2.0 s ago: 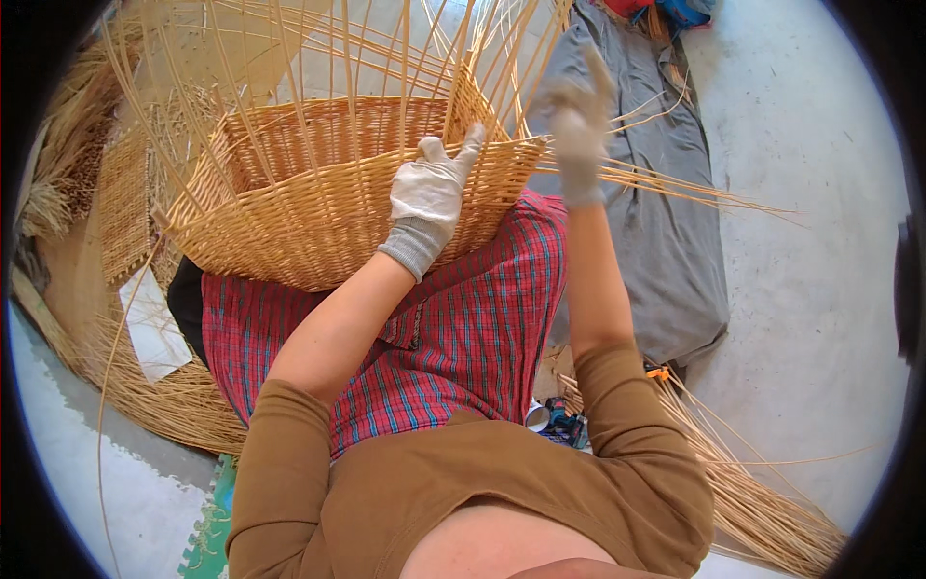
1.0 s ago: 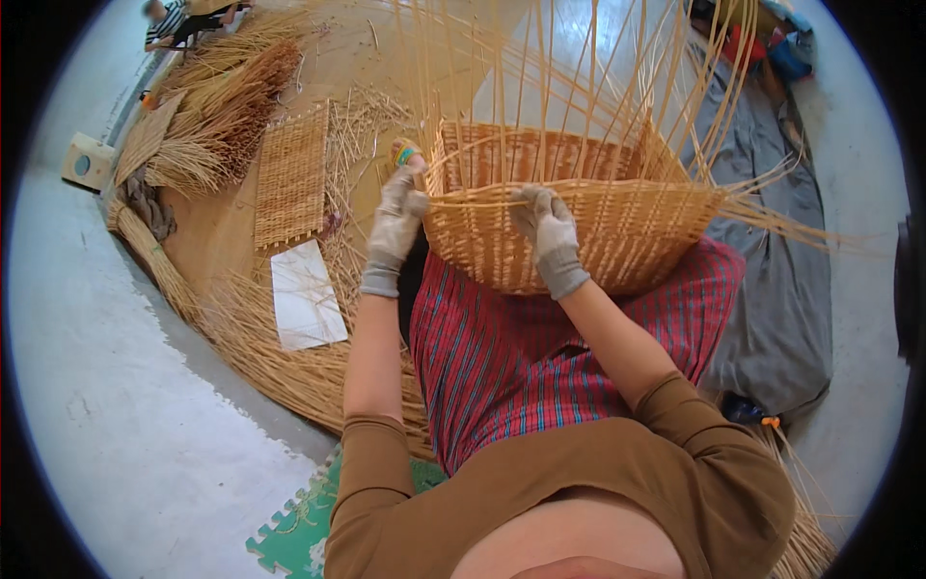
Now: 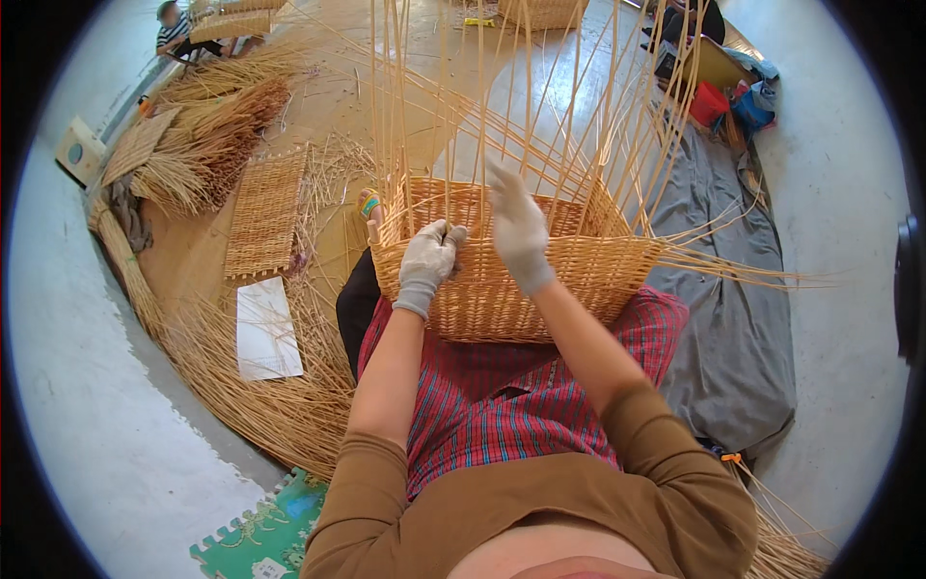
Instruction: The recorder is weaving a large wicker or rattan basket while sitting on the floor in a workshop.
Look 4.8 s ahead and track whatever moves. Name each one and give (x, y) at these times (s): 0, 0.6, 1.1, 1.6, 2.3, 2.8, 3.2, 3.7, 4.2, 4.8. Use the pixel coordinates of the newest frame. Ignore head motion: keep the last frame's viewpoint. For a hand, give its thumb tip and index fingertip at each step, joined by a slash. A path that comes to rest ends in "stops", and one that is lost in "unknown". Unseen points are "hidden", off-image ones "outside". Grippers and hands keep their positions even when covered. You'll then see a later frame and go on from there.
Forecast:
unfinished rectangular wicker basket: (512, 259) (505, 258) (514, 252) (512, 253) (541, 253) (510, 257) (506, 257) (505, 255) (516, 263) (505, 260)
left hand: (463, 229)/(459, 243) (500, 259)/(517, 227) (532, 257)/(560, 228) (603, 253)/(627, 229) (410, 228)/(402, 225) (394, 241)/(396, 233) (394, 244)/(396, 234) (416, 277)/(412, 236) (427, 280)/(433, 243) (507, 264)/(527, 234)
right hand: (491, 190)/(496, 157) (561, 187)/(590, 141) (631, 195)/(655, 177) (647, 227)/(650, 214) (416, 163)/(458, 162) (400, 172)/(400, 154) (452, 206)/(437, 229) (493, 216)/(484, 217) (463, 170)/(471, 137) (590, 251)/(587, 239)

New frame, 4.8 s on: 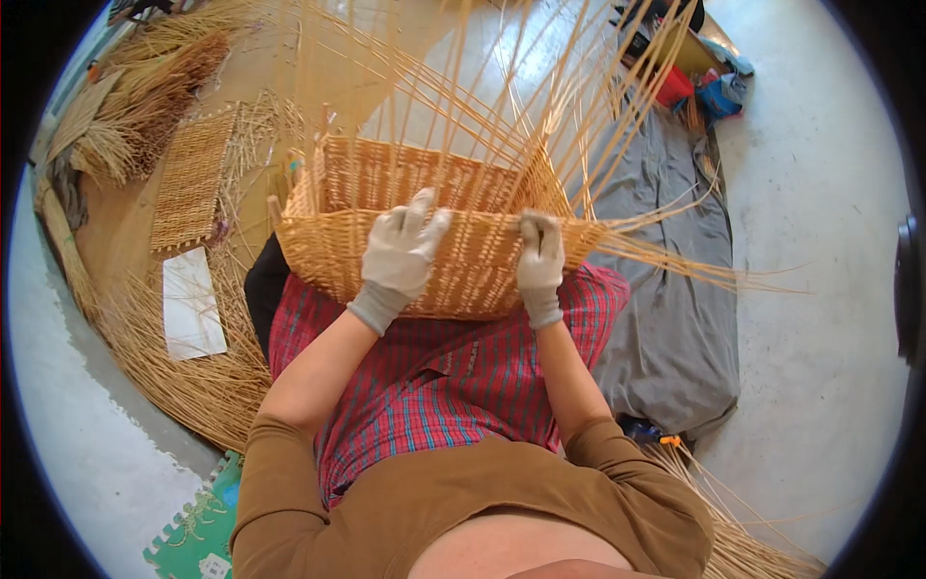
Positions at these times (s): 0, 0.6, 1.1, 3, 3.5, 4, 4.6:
unfinished rectangular wicker basket: (431, 229) (454, 229) (472, 225) (517, 161) (435, 168) (477, 176) (469, 169)
left hand: (433, 233)/(456, 202) (532, 227)/(538, 208) (522, 216)/(538, 206) (474, 213)/(433, 163) (347, 198)/(327, 182) (438, 200)/(454, 161) (454, 114)/(486, 85)
right hand: (529, 224)/(526, 211) (567, 220)/(573, 220) (544, 234)/(549, 218) (493, 261)/(484, 261) (456, 267)/(454, 261) (471, 258)/(468, 240) (499, 111)/(512, 111)

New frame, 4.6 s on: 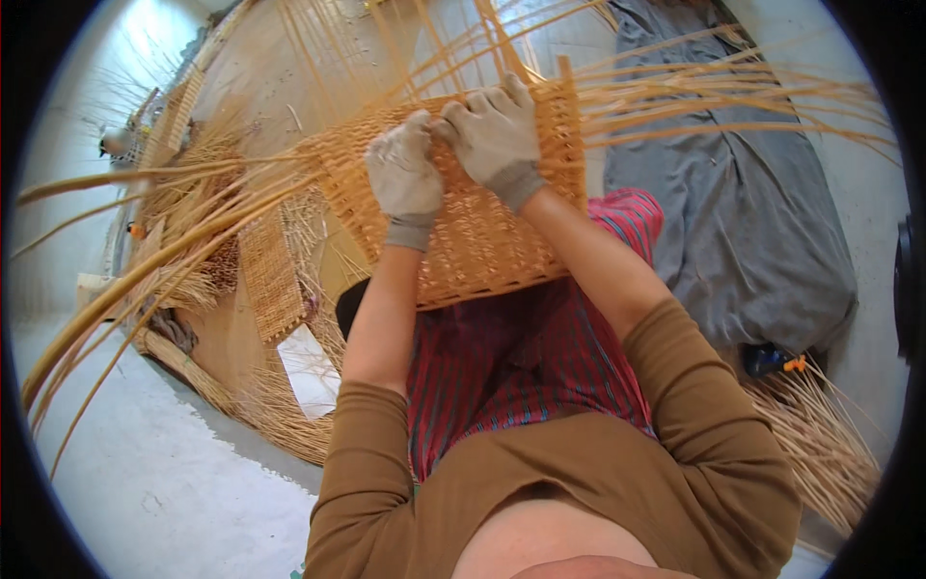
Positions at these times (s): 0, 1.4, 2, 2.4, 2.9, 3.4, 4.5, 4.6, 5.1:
unfinished rectangular wicker basket: (456, 191) (468, 208) (465, 204) (477, 200) (462, 191) (425, 190) (436, 191) (440, 189) (416, 204)
left hand: (419, 150)/(424, 113) (403, 179)/(383, 149) (384, 202)/(352, 172) (386, 176)/(347, 162) (328, 148)/(354, 130) (315, 151)/(354, 130) (335, 146)/(357, 142) (346, 137)/(354, 137) (381, 138)/(356, 125)
right hand: (449, 127)/(464, 119) (439, 138)/(433, 132) (416, 154)/(406, 143) (453, 200)/(421, 169) (373, 180)/(357, 128) (352, 166)/(349, 131) (359, 163)/(354, 143) (369, 155)/(355, 139) (301, 138)/(304, 129)

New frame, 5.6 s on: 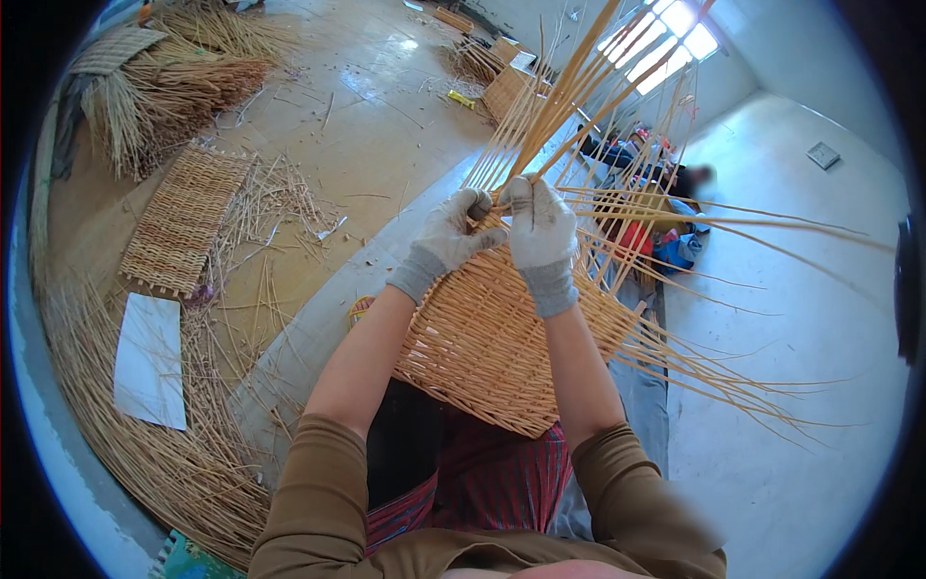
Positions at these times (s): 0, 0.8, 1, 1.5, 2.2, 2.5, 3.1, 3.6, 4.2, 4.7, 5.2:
unfinished rectangular wicker basket: (499, 326) (513, 326) (512, 329) (505, 328) (499, 331) (521, 338) (493, 334) (501, 337) (507, 350) (529, 356) (513, 347)
left hand: (506, 238)/(487, 210) (490, 230)/(485, 200) (482, 233)/(469, 211) (463, 270)/(436, 255) (484, 234)/(452, 200) (511, 240)/(482, 202) (474, 229)/(429, 197) (466, 223)/(417, 194) (494, 302)/(516, 261) (555, 299)/(535, 307) (584, 310)/(565, 303)
right hand: (517, 185)/(513, 187) (570, 265)/(555, 263) (556, 255)/(543, 255) (539, 263)/(526, 263) (523, 167)/(527, 156) (506, 155)/(515, 169) (554, 187)/(571, 179) (492, 282)/(507, 246) (559, 317)/(558, 311) (606, 258)/(617, 238) (638, 272)/(658, 254)

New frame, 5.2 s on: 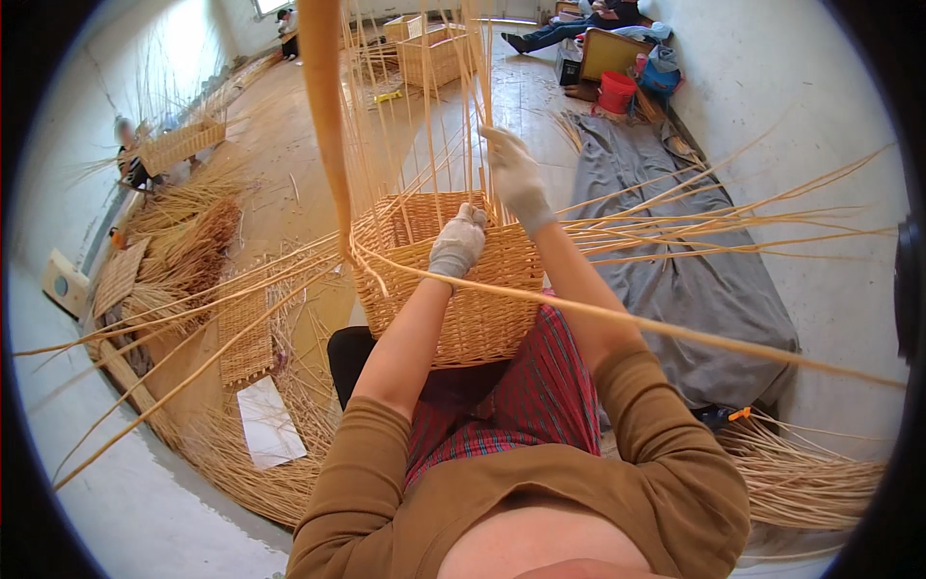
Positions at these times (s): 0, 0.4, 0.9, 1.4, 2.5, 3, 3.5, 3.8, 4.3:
unfinished rectangular wicker basket: (449, 278) (423, 284) (446, 283) (463, 269) (449, 273) (449, 283) (450, 280) (458, 281) (404, 290)
left hand: (485, 211)/(478, 213) (460, 238)/(449, 231) (349, 273)/(329, 267) (385, 265)/(353, 253) (404, 260)/(401, 224) (401, 264)/(405, 239) (422, 235)/(415, 229) (459, 229)/(458, 240) (458, 238)/(457, 228)
right hand: (496, 149)/(495, 121) (506, 279)/(503, 275) (354, 248)/(364, 237) (381, 307)/(384, 298) (456, 215)/(459, 199) (430, 180)/(440, 147) (508, 228)/(512, 221) (473, 166)/(465, 134) (513, 186)/(505, 175)

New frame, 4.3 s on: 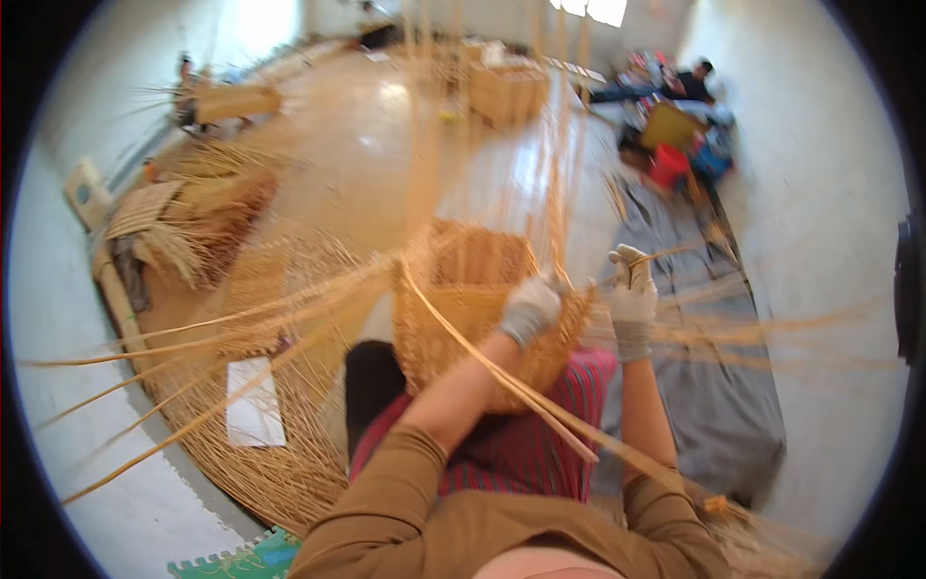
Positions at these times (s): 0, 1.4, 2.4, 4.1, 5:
unfinished rectangular wicker basket: (485, 318) (519, 321) (535, 336) stops
left hand: (556, 291)/(556, 282) (640, 265)/(644, 242) (524, 480)/(529, 480) (463, 359)/(468, 357) (449, 295)/(456, 269)
right hand: (621, 263)/(618, 250) (618, 298)/(627, 299) (626, 419)/(644, 414) (598, 388)/(615, 364) (466, 401)/(452, 398)

